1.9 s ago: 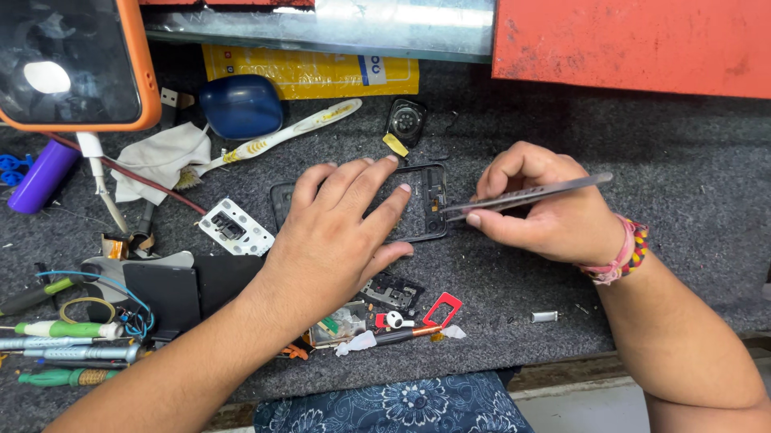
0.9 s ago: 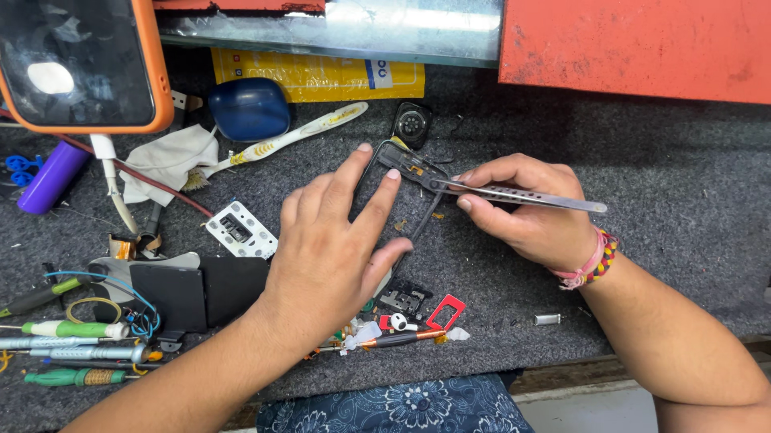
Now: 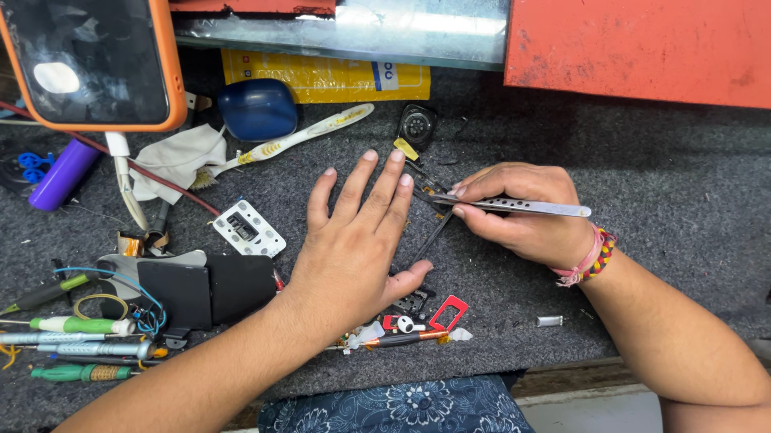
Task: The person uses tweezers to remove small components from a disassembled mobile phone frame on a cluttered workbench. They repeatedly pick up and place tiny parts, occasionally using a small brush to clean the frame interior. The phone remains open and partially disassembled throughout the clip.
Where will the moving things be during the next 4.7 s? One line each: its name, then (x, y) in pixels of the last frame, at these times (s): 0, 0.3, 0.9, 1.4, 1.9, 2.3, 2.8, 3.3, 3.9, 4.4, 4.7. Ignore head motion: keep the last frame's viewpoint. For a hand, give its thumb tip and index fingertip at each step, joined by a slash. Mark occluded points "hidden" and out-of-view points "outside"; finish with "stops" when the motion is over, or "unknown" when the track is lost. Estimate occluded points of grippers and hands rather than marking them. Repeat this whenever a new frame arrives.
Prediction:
metal tweezers: (508, 206) (506, 203) (498, 219) (504, 217) (506, 209) (504, 211) (501, 215) (498, 212) (501, 215) (477, 241) (452, 246)
left hand: (424, 269)/(403, 180) (423, 269)/(401, 180) (420, 271)/(403, 179) (420, 271)/(403, 179) (419, 270)/(402, 179) (420, 270)/(403, 178) (419, 271)/(402, 180) (420, 269)/(403, 177) (419, 270)/(402, 179) (415, 277)/(408, 185) (411, 280)/(421, 182)
right hand: (460, 211)/(465, 198) (459, 211)/(463, 198) (450, 216)/(461, 208) (454, 215)/(462, 207) (452, 212)/(462, 206) (453, 214)/(463, 208) (450, 220)/(461, 211) (449, 217)/(459, 209) (448, 220)/(458, 205) (454, 229)/(456, 210) (443, 235)/(434, 216)

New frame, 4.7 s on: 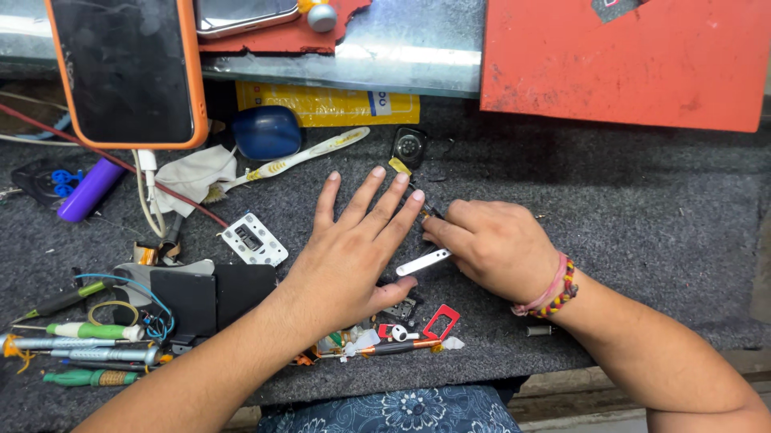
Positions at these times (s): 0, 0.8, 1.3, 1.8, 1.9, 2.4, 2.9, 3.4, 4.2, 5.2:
metal tweezers: (446, 253) (441, 253) (449, 246) (462, 234) (471, 233) (529, 207) (534, 198) (534, 207) (493, 217) (487, 223)
left hand: (409, 285)/(417, 195) (408, 287)/(409, 185) stops
right hand: (438, 243)/(429, 225) (428, 235)/(428, 218) (435, 220)/(437, 211) (444, 202)/(452, 198) (447, 202)/(458, 197) (498, 175)/(509, 171) (514, 176)/(508, 170) (509, 174)/(502, 168) (456, 216)/(476, 218) (449, 221)/(468, 219)

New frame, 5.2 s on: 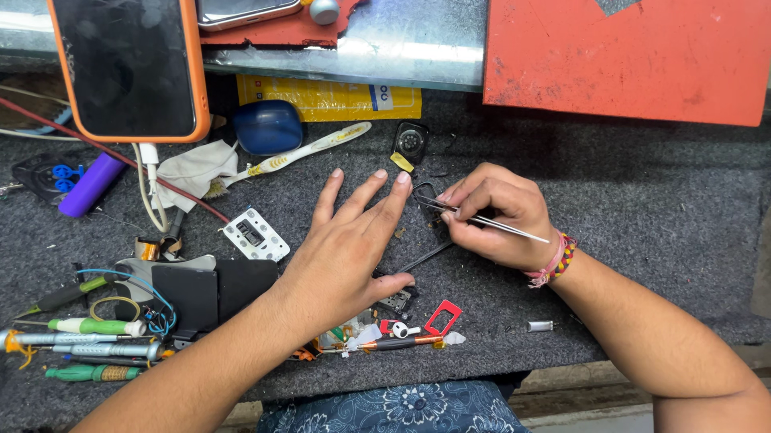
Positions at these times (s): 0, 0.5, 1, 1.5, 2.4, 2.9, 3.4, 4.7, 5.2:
metal tweezers: (483, 220) (476, 225) (477, 228) (476, 226) (483, 223) (488, 224) (463, 213) (457, 209) (492, 213)
right hand: (445, 218)/(465, 217) (441, 223)/(459, 222) (441, 225)/(460, 225) (439, 224)/(456, 222) (445, 220)/(462, 218) (448, 213)/(472, 217) (425, 215)/(430, 191) (428, 202)/(430, 187) (459, 188)/(455, 182)

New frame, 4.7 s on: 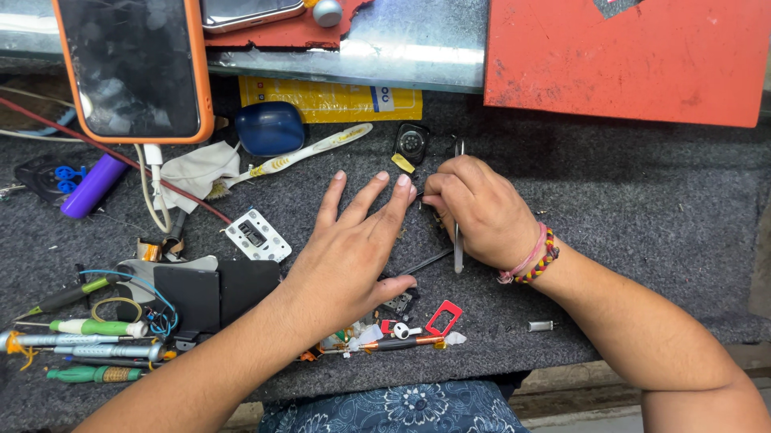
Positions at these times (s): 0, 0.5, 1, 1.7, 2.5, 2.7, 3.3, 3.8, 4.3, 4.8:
metal tweezers: (459, 210) (494, 214) (491, 225) (483, 241) (489, 231) (489, 226) (487, 211) (484, 216) (482, 223) (473, 234)
left hand: (410, 286)/(404, 180) (409, 287)/(402, 182) (411, 287)/(401, 181) (411, 284)/(402, 180) (409, 282)/(401, 179) (412, 282)/(402, 180) (412, 281)/(402, 179) (413, 284)/(405, 180) (413, 284)/(390, 202) (412, 283)/(388, 202)
right hand: (430, 203)/(432, 188) (461, 189)/(457, 184) (456, 216)/(473, 212) (445, 226)/(464, 228) (453, 217)/(476, 224) (449, 215)/(476, 220) (450, 208)/(470, 211) (447, 212)/(467, 211) (442, 214)/(463, 216) (435, 215)/(456, 221)

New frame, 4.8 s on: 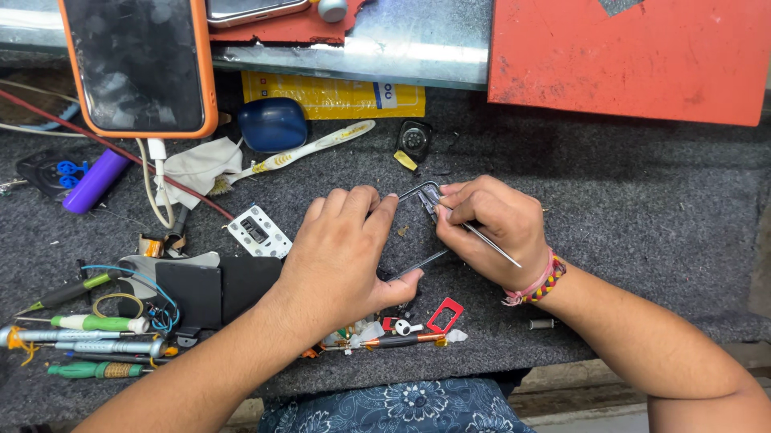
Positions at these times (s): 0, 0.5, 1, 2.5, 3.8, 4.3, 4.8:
metal tweezers: (475, 231) (495, 214) (485, 228) (509, 213) (492, 224) (491, 221) (493, 192)
black phone frame: (388, 241) (392, 240) (391, 240) (416, 256) (441, 278) stops
left hand: (413, 280)/(389, 198) (415, 281)/(391, 199) (414, 280)/(392, 198) (372, 260)/(407, 231) (416, 270)/(426, 224) (408, 273)/(419, 227) (407, 271)/(421, 225)
right hand: (437, 212)/(458, 218) (453, 201)/(478, 209) (447, 207)/(470, 217) (470, 204)/(494, 209) (458, 224)/(474, 221) (460, 222)/(465, 217) (460, 203)/(474, 199)

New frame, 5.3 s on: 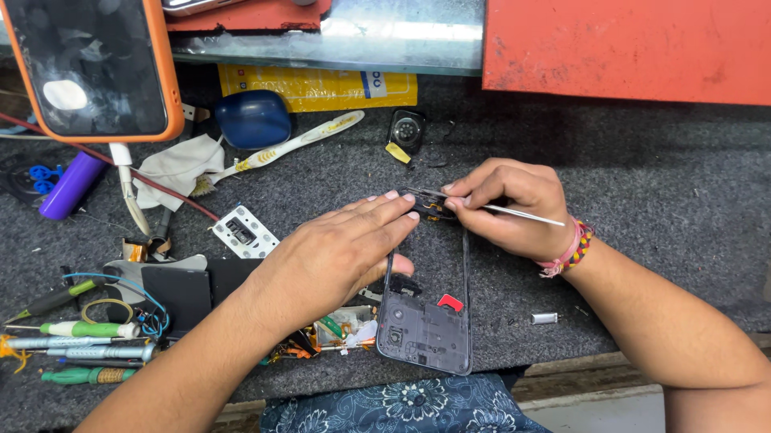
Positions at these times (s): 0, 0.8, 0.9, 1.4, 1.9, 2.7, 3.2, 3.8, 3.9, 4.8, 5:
metal tweezers: (489, 207) (476, 223) (478, 219) (483, 223) (484, 227) (481, 216) (477, 222) (481, 226) (477, 228) (485, 234) (483, 232)
black phone frame: (426, 283) (424, 283) (423, 282) (421, 283) (418, 283) (417, 282) (416, 285) (411, 287) (408, 285) (416, 295) (412, 293)
left hand: (406, 274)/(409, 220) (406, 273)/(407, 217) (406, 273)/(407, 217) (406, 272)/(407, 217) (404, 270)/(406, 216) (401, 269)/(404, 215) (398, 267)/(402, 214) (395, 250)/(399, 203) (392, 245)/(396, 201) (394, 243)/(407, 209) (391, 236)/(402, 204)
right hand: (455, 207)/(475, 208) (439, 217)/(460, 218) (441, 216)/(462, 216) (447, 219)/(461, 214) (442, 221)/(457, 219) (439, 217)/(456, 214) (438, 215)/(455, 215) (444, 225)/(453, 217) (444, 228)/(449, 219) (448, 233)/(461, 229) (445, 229)/(457, 226)

